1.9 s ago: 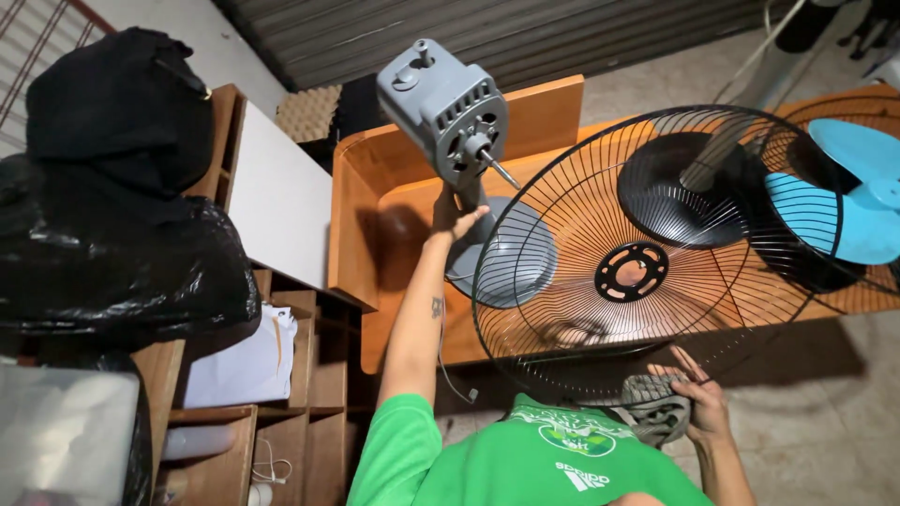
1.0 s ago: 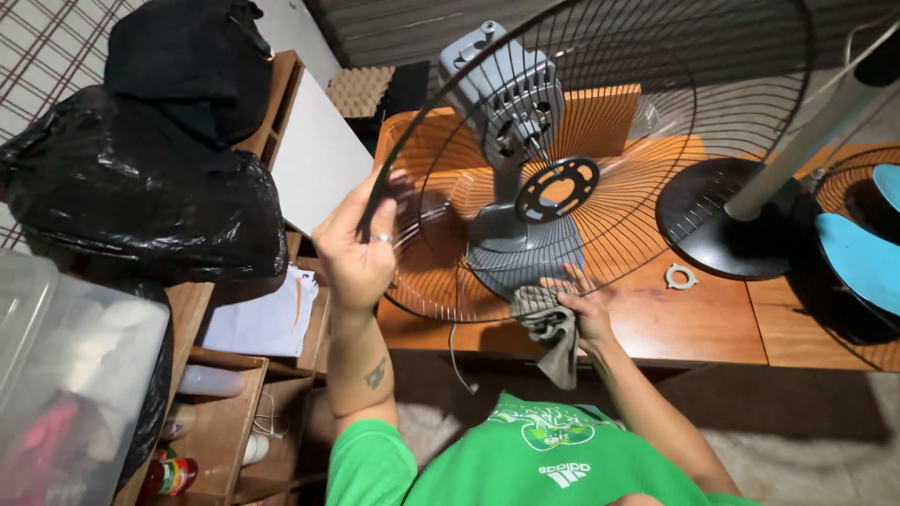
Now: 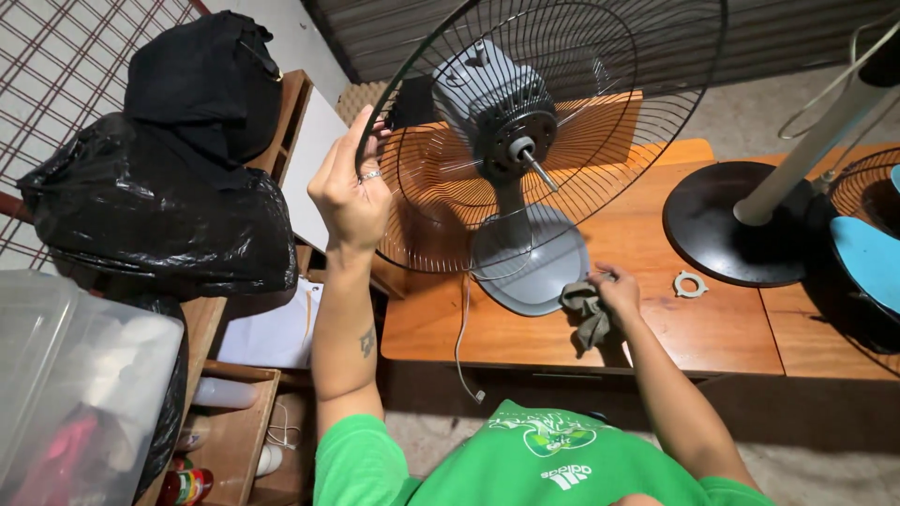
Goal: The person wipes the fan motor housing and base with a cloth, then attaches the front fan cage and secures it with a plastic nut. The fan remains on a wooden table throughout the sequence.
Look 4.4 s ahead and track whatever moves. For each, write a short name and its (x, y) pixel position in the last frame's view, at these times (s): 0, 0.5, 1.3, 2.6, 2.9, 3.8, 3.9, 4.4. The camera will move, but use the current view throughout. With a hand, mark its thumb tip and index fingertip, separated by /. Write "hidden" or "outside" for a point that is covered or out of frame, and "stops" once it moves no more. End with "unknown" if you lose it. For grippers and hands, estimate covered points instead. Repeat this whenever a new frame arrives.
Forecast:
gray cleaning cloth: (586, 313) (595, 235) (543, 247) (546, 207) (545, 202) (516, 242) (505, 228) (525, 243)
left hand: (361, 158)/(366, 107) (366, 146)/(366, 112) (368, 160)/(375, 113) (375, 155)/(380, 114) (372, 161)/(380, 115) (374, 152)/(374, 118) (376, 150)/(373, 122) (377, 152)/(377, 125)
right hand: (590, 275)/(596, 265) (608, 195)/(603, 182) (550, 163)/(537, 170) (534, 147)/(554, 140) (526, 156)/(550, 143) (525, 164)/(542, 161) (534, 191)/(547, 184) (566, 192)/(586, 181)

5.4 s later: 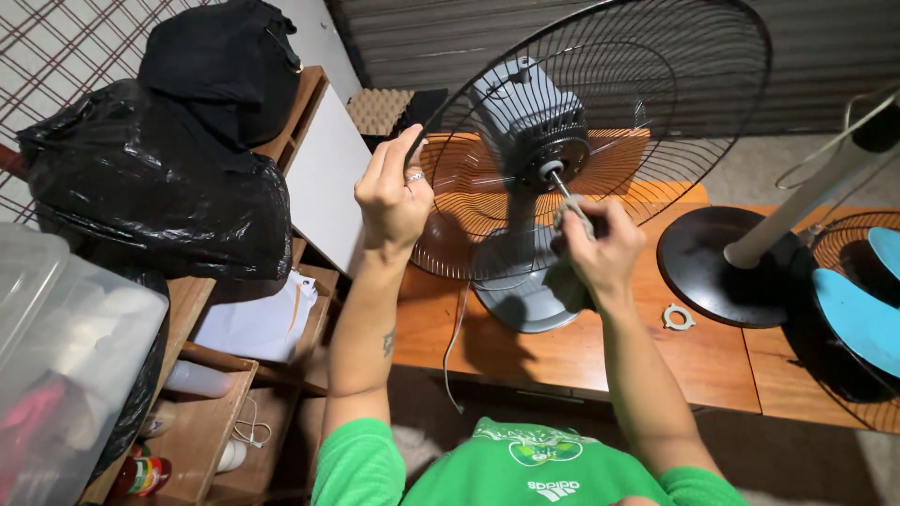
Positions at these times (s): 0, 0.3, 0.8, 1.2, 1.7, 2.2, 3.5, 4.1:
black wire fan cage: (571, 143) (559, 139) (550, 140) (541, 134) (543, 137) (541, 138) (534, 139) (533, 141)
gray cleaning cloth: hidden (627, 283) (620, 316) (619, 307) stops
left hand: (408, 146)/(414, 123) (390, 153)/(401, 120) (390, 121)/(392, 104) (383, 111)/(383, 93) (394, 108)/(395, 85) (406, 68)/(403, 42) (379, 129)/(373, 107) (380, 129)/(376, 106)
right hand: (571, 209)/(579, 205) (620, 243)/(629, 244) (613, 283)/(627, 281) (611, 236)/(612, 217) (594, 246)/(587, 222) (582, 245)/(576, 238) (509, 298)/(503, 268) (554, 262)/(557, 247)

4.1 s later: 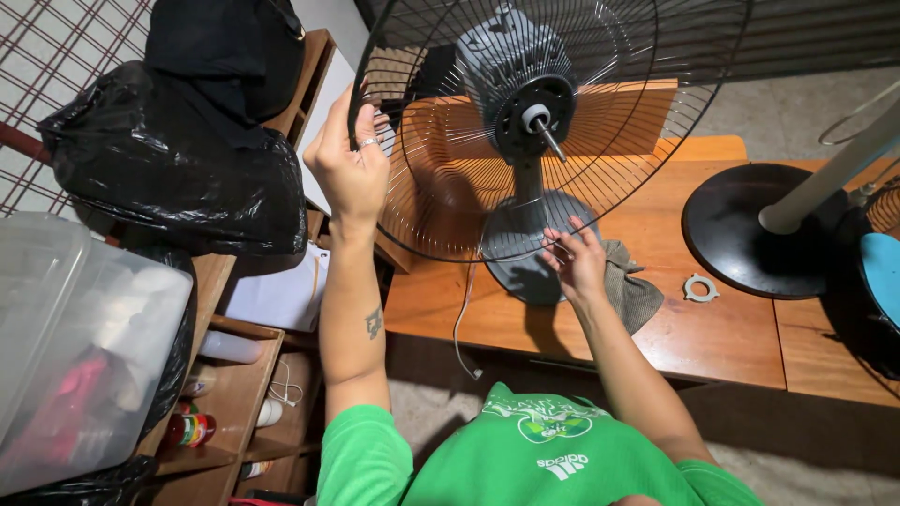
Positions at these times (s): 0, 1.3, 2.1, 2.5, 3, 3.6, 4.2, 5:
left hand: (364, 104)/(358, 79) (367, 59)/(370, 30) (358, 56)/(358, 30) (357, 61)/(359, 30) (357, 58)/(357, 30) (356, 62)/(353, 32) (362, 67)/(355, 38) (371, 62)/(369, 37)
right hand: (566, 236)/(570, 219) (549, 243)/(549, 234) (610, 226)/(617, 219) (559, 123)/(566, 107) (572, 121)/(574, 118) (541, 245)/(540, 239) (586, 365)/(583, 366) (703, 307)/(705, 292)

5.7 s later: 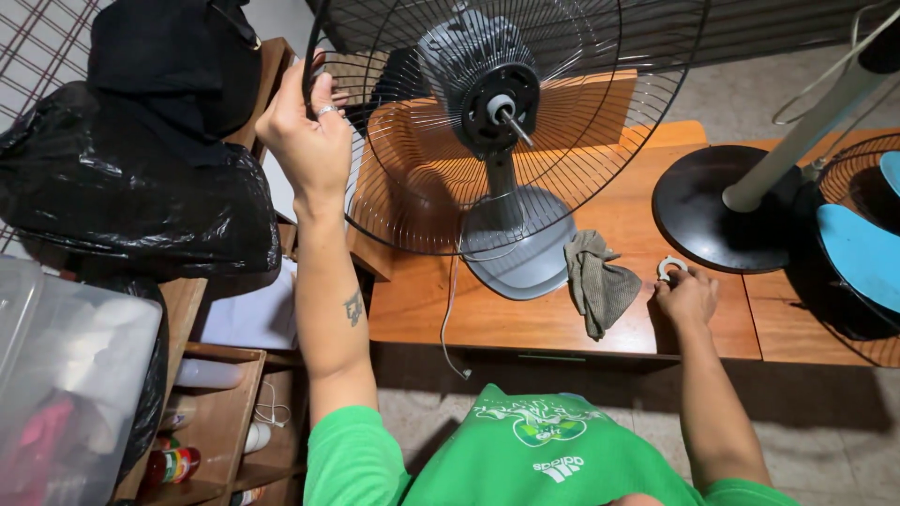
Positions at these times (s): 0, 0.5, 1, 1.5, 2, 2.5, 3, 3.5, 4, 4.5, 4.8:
light gray plastic ring nut: (672, 270) (679, 255) (512, 174) (487, 138) stops
right hand: (660, 284)/(671, 273) (667, 259)/(677, 258) (521, 181)/(545, 141) (502, 145)/(513, 105) (503, 148)/(504, 109) (488, 153)/(526, 106) (529, 166)/(518, 145) (536, 166)/(526, 158) (531, 167)/(516, 149) (533, 171)/(516, 155) (542, 161)/(532, 117)

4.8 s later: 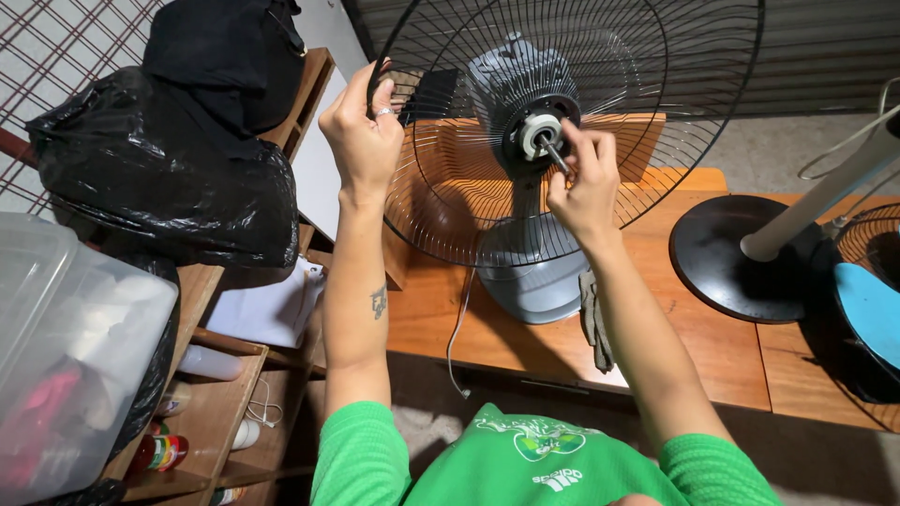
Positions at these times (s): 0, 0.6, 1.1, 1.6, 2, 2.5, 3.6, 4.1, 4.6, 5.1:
right hand: (574, 177)/(570, 134) (530, 158)/(561, 130) (521, 155)/(559, 108) (521, 162)/(555, 106) (522, 162)/(551, 109) (529, 153)/(562, 119) (521, 155)/(563, 121) (534, 160)/(546, 116) (520, 151)/(551, 120) (515, 152)/(562, 124)

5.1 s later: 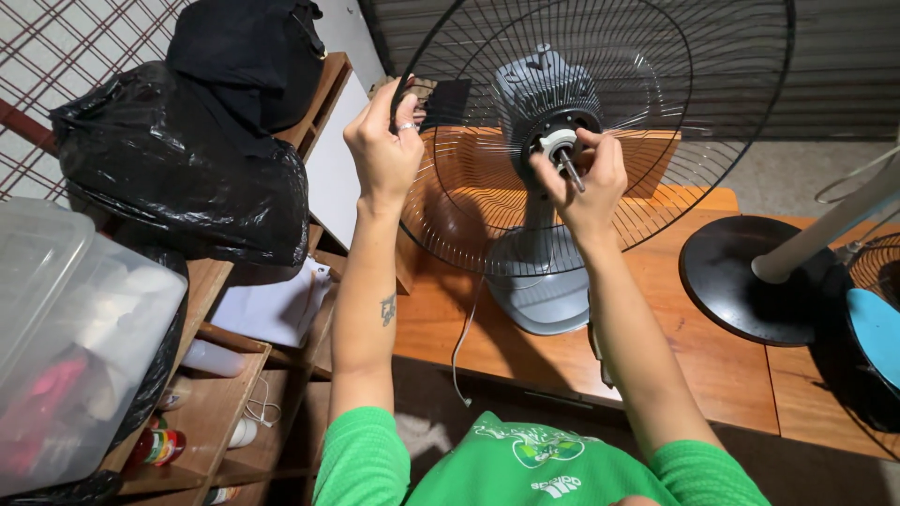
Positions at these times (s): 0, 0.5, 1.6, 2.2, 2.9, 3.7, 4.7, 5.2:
black wire fan cage: (575, 125) (573, 125) (576, 127) (576, 125) (574, 132) (569, 135) (575, 152) (581, 146)
gray cleaning cloth: (599, 349) (599, 349) (599, 349) (599, 349) (599, 349) (599, 349) (609, 299) (577, 220)
left hand: (409, 95)/(407, 76) (409, 95)/(408, 76) (410, 97)/(408, 79) (413, 100)/(411, 81) (419, 180)/(378, 146) (431, 214)/(437, 204) (454, 309)/(454, 310) (458, 251)/(443, 232)
right hand: (533, 159)/(581, 134) (558, 167)/(575, 130) (536, 166)/(580, 133) (536, 164)/(588, 142) (689, 200)/(741, 195) (694, 179)/(672, 178) (589, 356)/(603, 314) (618, 261)/(626, 247)

